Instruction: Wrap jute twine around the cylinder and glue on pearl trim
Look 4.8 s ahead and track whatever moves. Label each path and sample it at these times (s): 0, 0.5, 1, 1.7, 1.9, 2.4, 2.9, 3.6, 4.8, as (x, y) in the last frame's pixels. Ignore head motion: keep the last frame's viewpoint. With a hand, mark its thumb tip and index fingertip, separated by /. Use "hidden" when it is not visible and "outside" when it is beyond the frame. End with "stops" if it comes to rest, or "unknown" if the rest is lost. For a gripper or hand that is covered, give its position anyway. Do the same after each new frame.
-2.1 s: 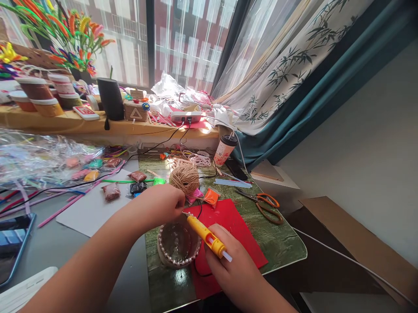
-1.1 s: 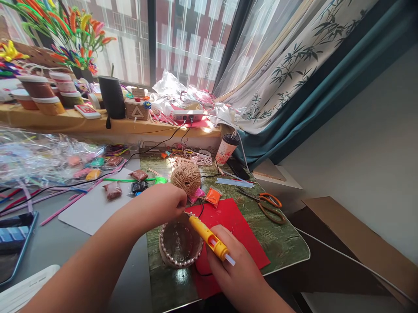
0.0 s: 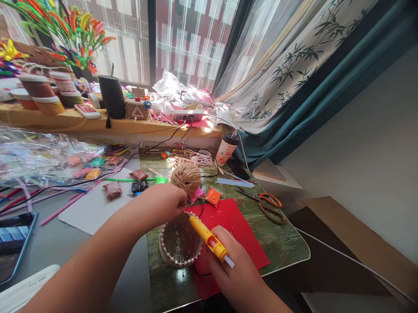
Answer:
left hand: (179, 208)/(180, 213) (179, 208)/(180, 213) (179, 208)/(180, 214) (179, 209)/(180, 214) (179, 209)/(180, 214) (180, 209)/(179, 214) (179, 209)/(180, 214) (186, 214)/(187, 215) (186, 213)/(185, 216)

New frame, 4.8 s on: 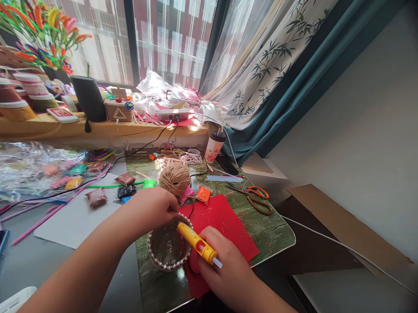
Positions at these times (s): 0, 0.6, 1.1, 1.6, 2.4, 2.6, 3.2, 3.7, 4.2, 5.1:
yellow hot glue gun: (197, 243) (196, 242) (196, 241) (196, 241) (195, 240) (196, 240) (196, 240) (196, 240) (196, 240) (221, 225)
left hand: (174, 215)/(173, 218) (173, 216)/(173, 219) (170, 209)/(172, 216) (171, 213)/(172, 217) (171, 212)/(170, 218) (171, 214)/(171, 218) (172, 211)/(171, 217) (171, 212)/(171, 218) (171, 212)/(171, 219) (160, 226)/(155, 229)
right hand: (203, 255)/(203, 257) (202, 255)/(202, 256) (202, 255)/(202, 257) (201, 254)/(201, 255) (201, 253)/(201, 254) (201, 253)/(201, 254) (201, 253)/(200, 254) (201, 252)/(200, 254) (201, 253)/(200, 253) (213, 240)/(211, 232)

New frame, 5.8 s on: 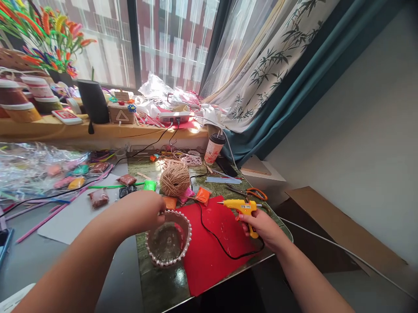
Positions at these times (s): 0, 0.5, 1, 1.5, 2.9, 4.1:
twine-wrapped cylinder with pearl trim: (168, 239) (186, 223) (191, 223) (185, 223) (171, 211) (176, 224)
left hand: (165, 217)/(155, 226) (176, 207)/(169, 215) (188, 207)/(182, 193) (188, 245)/(175, 201) (160, 203)/(162, 193) (171, 211)/(172, 197)

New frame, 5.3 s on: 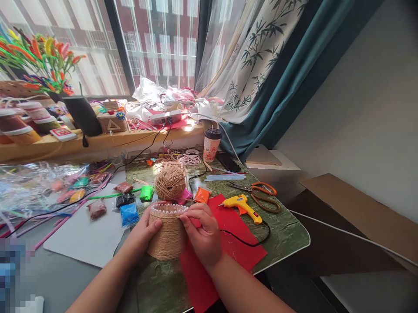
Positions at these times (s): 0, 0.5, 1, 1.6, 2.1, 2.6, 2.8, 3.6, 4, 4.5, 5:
twine-wrapped cylinder with pearl trim: (167, 231) (166, 231) (167, 230) (163, 224) (161, 225) (167, 225) (167, 226) hidden hidden (167, 230) (167, 230)
yellow hot glue gun: (240, 204) (240, 204) (240, 204) (239, 204) (249, 205) (210, 226) (208, 228) (205, 229) (204, 229) (208, 229) (210, 228)
left hand: (163, 217)/(166, 203) (161, 216)/(165, 200) (159, 213)/(166, 202) (146, 205)/(163, 203) (143, 208)/(159, 207) (152, 211)/(165, 206) (152, 212)/(165, 208) unknown
right hand: (183, 215)/(182, 218) (181, 212)/(185, 216) (197, 209)/(197, 210) (249, 214)/(246, 207) (246, 223)/(243, 212) (194, 241)/(193, 235) (192, 238)/(191, 235) (190, 238)/(193, 244) (190, 239)/(192, 244) (193, 238)/(197, 250) (194, 237)/(199, 246)

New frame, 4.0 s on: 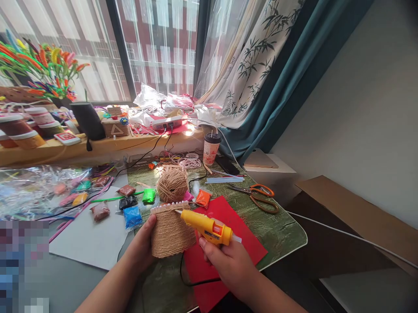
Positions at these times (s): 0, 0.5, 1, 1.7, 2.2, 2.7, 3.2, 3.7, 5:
yellow hot glue gun: (208, 228) (212, 227) (214, 227) (215, 227) (209, 229) (210, 228) (246, 219) (243, 226) (249, 226)
right hand: (195, 236)/(196, 242) (198, 235)/(201, 248) (199, 235)/(203, 245) (200, 235)/(206, 248) (195, 238)/(204, 253) (196, 239)/(197, 244) (236, 225)/(242, 226) (246, 224)/(251, 226) (187, 239)/(191, 208)

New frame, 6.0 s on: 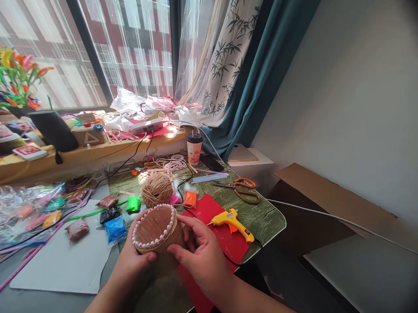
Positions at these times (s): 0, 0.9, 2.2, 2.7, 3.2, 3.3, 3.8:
left hand: (154, 253)/(148, 211) (154, 252)/(150, 212) (151, 242)/(158, 214) (152, 241)/(159, 213) (146, 232)/(153, 209) (146, 233)/(154, 211) (149, 240)/(145, 212)
right hand: (167, 250)/(174, 216) (169, 248)/(173, 224) (178, 242)/(164, 227) (172, 266)/(168, 269) (174, 263)/(172, 267) (173, 259)/(179, 266) (169, 246)/(161, 223)

